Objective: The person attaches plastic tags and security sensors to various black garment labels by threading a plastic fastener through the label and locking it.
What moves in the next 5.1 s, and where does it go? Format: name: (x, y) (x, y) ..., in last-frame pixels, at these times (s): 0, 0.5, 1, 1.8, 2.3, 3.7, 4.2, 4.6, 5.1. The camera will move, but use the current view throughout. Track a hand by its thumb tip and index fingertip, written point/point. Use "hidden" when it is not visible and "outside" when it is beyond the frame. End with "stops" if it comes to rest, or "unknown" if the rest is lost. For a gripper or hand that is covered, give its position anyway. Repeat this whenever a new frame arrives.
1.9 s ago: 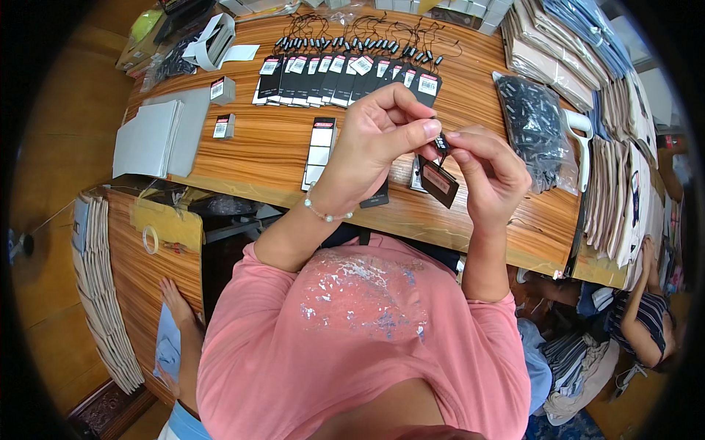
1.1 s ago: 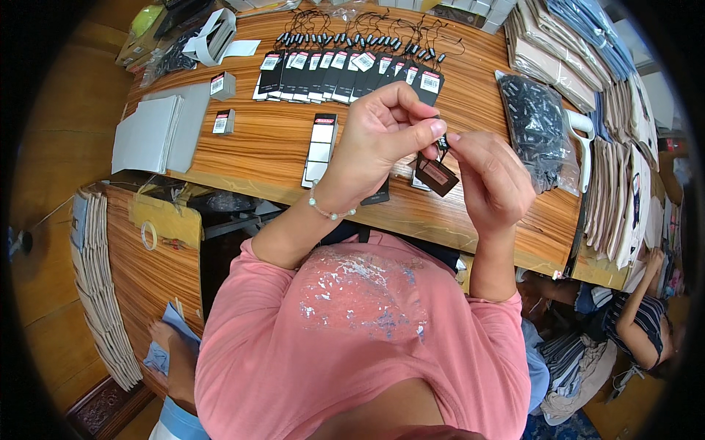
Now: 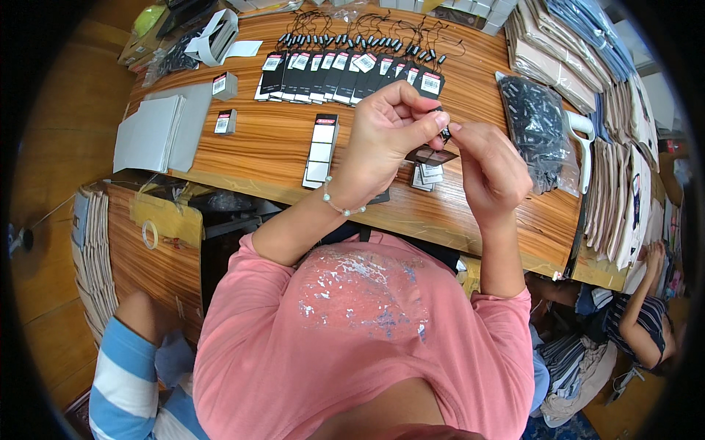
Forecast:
black hang tag bundle with cord: (432, 155) (439, 161) (352, 144) (261, 129) (232, 104) (288, 73) (284, 77) (289, 79) (280, 72)
left hand: (441, 118)/(434, 109) (443, 116)/(435, 108) (276, 70)/(271, 53) (261, 66)/(259, 55) (241, 39)/(251, 31) (292, 18)/(293, 18) (303, 25)/(304, 25) (305, 31)/(305, 29) (351, 84)/(347, 70)
right hand: (460, 140)/(459, 128) (467, 140)/(468, 128) (486, 146)/(484, 137) (273, 116)/(270, 104) (275, 46)/(244, 65) (289, 52)/(293, 44) (289, 55)/(298, 48) (299, 60)/(305, 47) (446, 120)/(444, 131)

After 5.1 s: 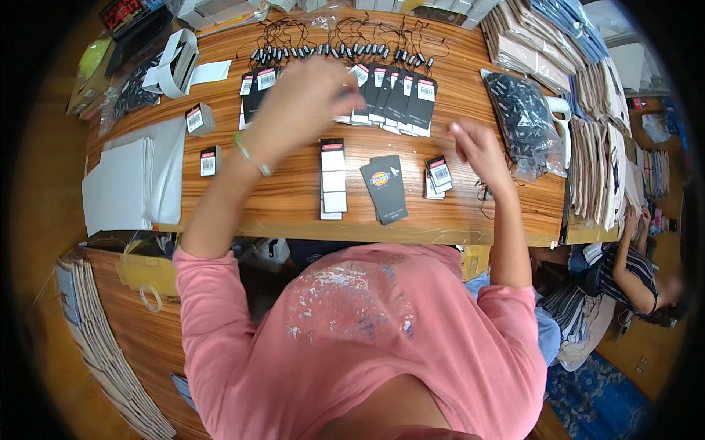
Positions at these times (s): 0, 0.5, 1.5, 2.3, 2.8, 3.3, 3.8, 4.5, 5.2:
black branded hang tag: (384, 189) (383, 187) (428, 210) (452, 236) (469, 227) (492, 175) (492, 164) (486, 165) (480, 168)
small barcode tag: (439, 173) (443, 172) (435, 203) (463, 229) (482, 219) (505, 174) (505, 163) hidden hidden
black cord fastener with plastic lock: hidden hidden (499, 205) (498, 207) (509, 198) (521, 187) (495, 163) (489, 182) (492, 195)
left hand: (357, 105)/(348, 90) (377, 187)/(363, 161) (421, 191)/(418, 176) (452, 217)/(453, 203) (470, 207)/(471, 194) (487, 167)/(487, 147) (488, 160)/(489, 144) (489, 167)/(492, 155) (478, 172)/(487, 158)
right hand: (450, 130)/(446, 139) (440, 174)/(443, 156) (512, 213)/(514, 210) (541, 210)/(539, 208) (550, 200)/(548, 190) (533, 188)/(534, 183) (504, 167)/(511, 160) (501, 167)/(510, 156) (495, 169)/(502, 149)

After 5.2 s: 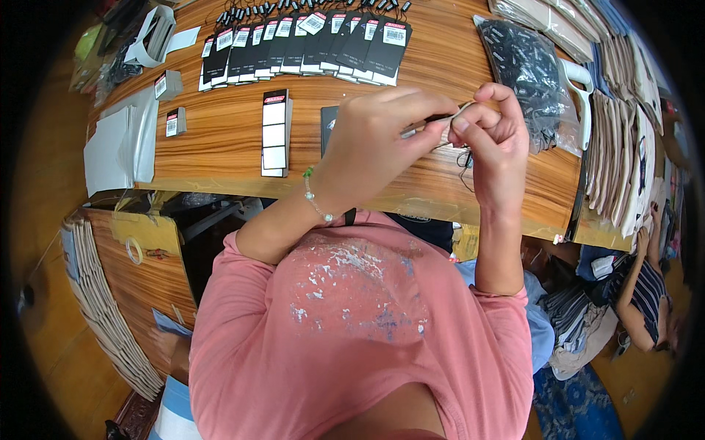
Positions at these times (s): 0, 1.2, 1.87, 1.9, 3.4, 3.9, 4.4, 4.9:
black branded hang tag: (441, 119) (425, 117) (388, 114) (392, 113) (444, 218) (493, 185) (490, 178) (372, 212)
black cord fastener with plastic lock: (465, 158) (430, 151) hidden hidden (473, 228) (522, 215) (557, 205) hidden
white paneled hang tag: (274, 132) (274, 132) (274, 132) (274, 132) (274, 132) (274, 132) (276, 132) (330, 158)
left hand: (434, 122)/(446, 103) (417, 128)/(419, 114) (389, 146)/(402, 138) (390, 149)/(403, 142) (160, 127)/(146, 126) (213, 100)/(203, 85) (279, 115)/(273, 89) (336, 143)/(331, 117)
right hand: (460, 120)/(474, 95) (433, 122)/(443, 101) (410, 140)/(420, 101) (411, 142)/(418, 104) (589, 245)/(583, 216) (574, 212)/(579, 195) (575, 208)/(577, 193) (404, 178)/(415, 146)

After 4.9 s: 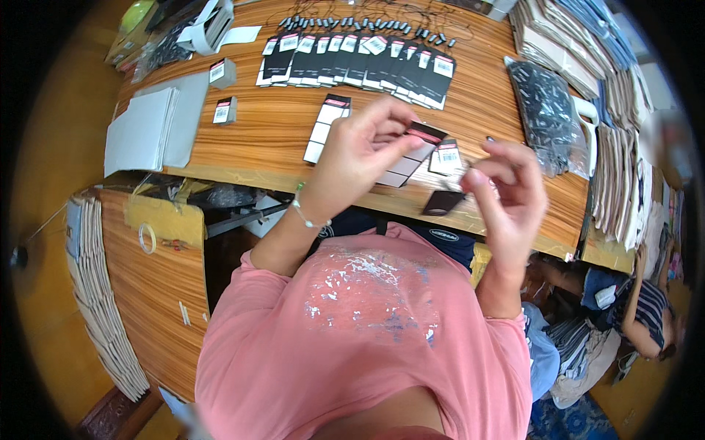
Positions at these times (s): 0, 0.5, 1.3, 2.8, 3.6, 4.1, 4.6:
black branded hang tag: (444, 202) (467, 186) (484, 230) (430, 161) (429, 174) (412, 136) (440, 158)
black cord fastener with plastic lock: hidden hidden hidden (443, 168) (422, 135) (408, 100) (420, 99)
white paneled hang tag: (408, 155) (456, 161) (481, 145) hidden (392, 178) (422, 127) (439, 161)
left hand: (414, 143)/(413, 121) (460, 167)/(465, 152) (469, 194)/(493, 184) (422, 134)/(434, 127) (432, 153)/(414, 121) (422, 119)/(424, 88) (427, 110)/(424, 88)
right hand: (472, 175)/(483, 151) (485, 166)/(501, 143) (502, 187)/(493, 171) (524, 82)/(510, 78) (564, 114)/(560, 91) (545, 116)/(538, 92) (503, 128)/(501, 106)

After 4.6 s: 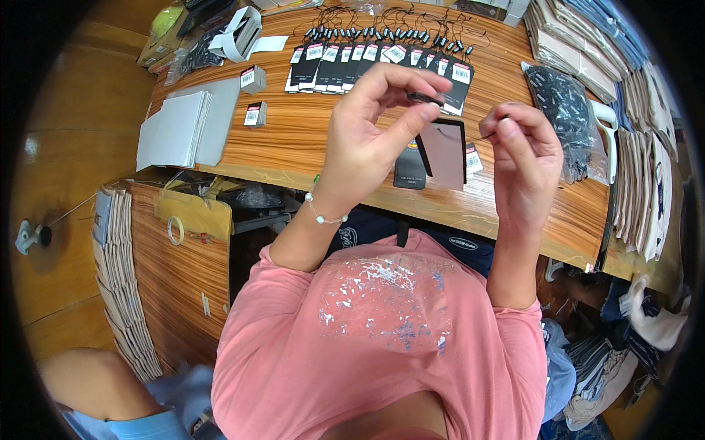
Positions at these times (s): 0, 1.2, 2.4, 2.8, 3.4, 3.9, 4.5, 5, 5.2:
black branded hang tag: (446, 153) (437, 159) (430, 158) (437, 159) (419, 158) (411, 141) (384, 124) (339, 60) (304, 31)
small barcode tag: hidden hidden hidden hidden (428, 141) (418, 129) (376, 77) (344, 43) (309, 17)
black cord fastener with plastic lock: (425, 99) (454, 117) (450, 122) (452, 124) (442, 82) (450, 70) (416, 55) outside outside
white paneled hang tag: (443, 155) (447, 166) hidden hidden hidden (398, 186) (374, 129) hidden hidden
left hand: (432, 108)/(427, 88) (455, 122)/(448, 99) (446, 118)/(443, 101) (448, 121)/(445, 106) (422, 86)/(403, 49) (412, 128)/(408, 80) (422, 146)/(399, 87) (348, 34)/(359, 18) (314, 10)/(321, 1)
right hand: (505, 124)/(503, 102) (461, 136)/(484, 104) (457, 142)/(464, 131) (461, 140)/(464, 130) (436, 93)/(425, 98) (443, 85)/(432, 88) (409, 79)/(404, 78) outside outside

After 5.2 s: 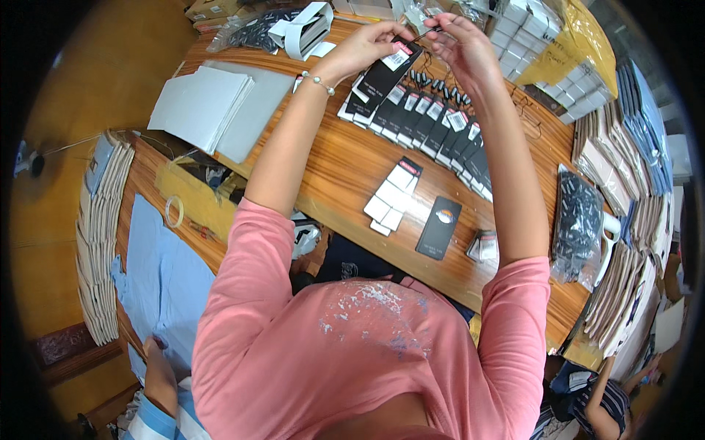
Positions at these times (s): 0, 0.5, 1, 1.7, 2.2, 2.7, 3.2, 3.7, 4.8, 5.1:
black branded hang tag: (388, 69) (384, 112) (385, 108) (381, 102) stops
small barcode tag: (397, 55) (390, 94) (390, 91) stops
black cord fastener with plastic lock: (434, 29) (407, 71) (401, 71) hidden hidden hidden hidden hidden hidden hidden
black branded hang tag: (438, 228) (438, 228) (438, 228) (438, 228) (440, 228) (454, 254) (474, 267) (467, 274) (473, 272) (482, 286)
small barcode tag: (487, 245) (487, 245) (487, 245) (487, 245) (487, 245) (463, 252) (482, 263) (476, 270) (481, 271) (489, 285)
black cord fastener with plastic lock: hidden hidden hidden hidden hidden hidden hidden hidden (536, 274) (560, 279)
left hand: (404, 49)/(413, 40) (392, 92)/(390, 82) (390, 87)/(390, 74) (444, 229)/(450, 201) (447, 223)/(454, 196) (458, 244)/(467, 220) (478, 257)/(488, 241) (471, 266)/(483, 249) (474, 266)/(487, 248) (484, 277)/(492, 265)
right hand: (443, 18)/(434, 17) (417, 50)/(412, 54) (418, 42)/(412, 43) (499, 244)/(502, 230) (486, 246)/(496, 233) (469, 245)/(484, 233) (530, 305)/(534, 308) (539, 307)/(539, 307) (533, 287)/(538, 285) (566, 286)/(573, 276)

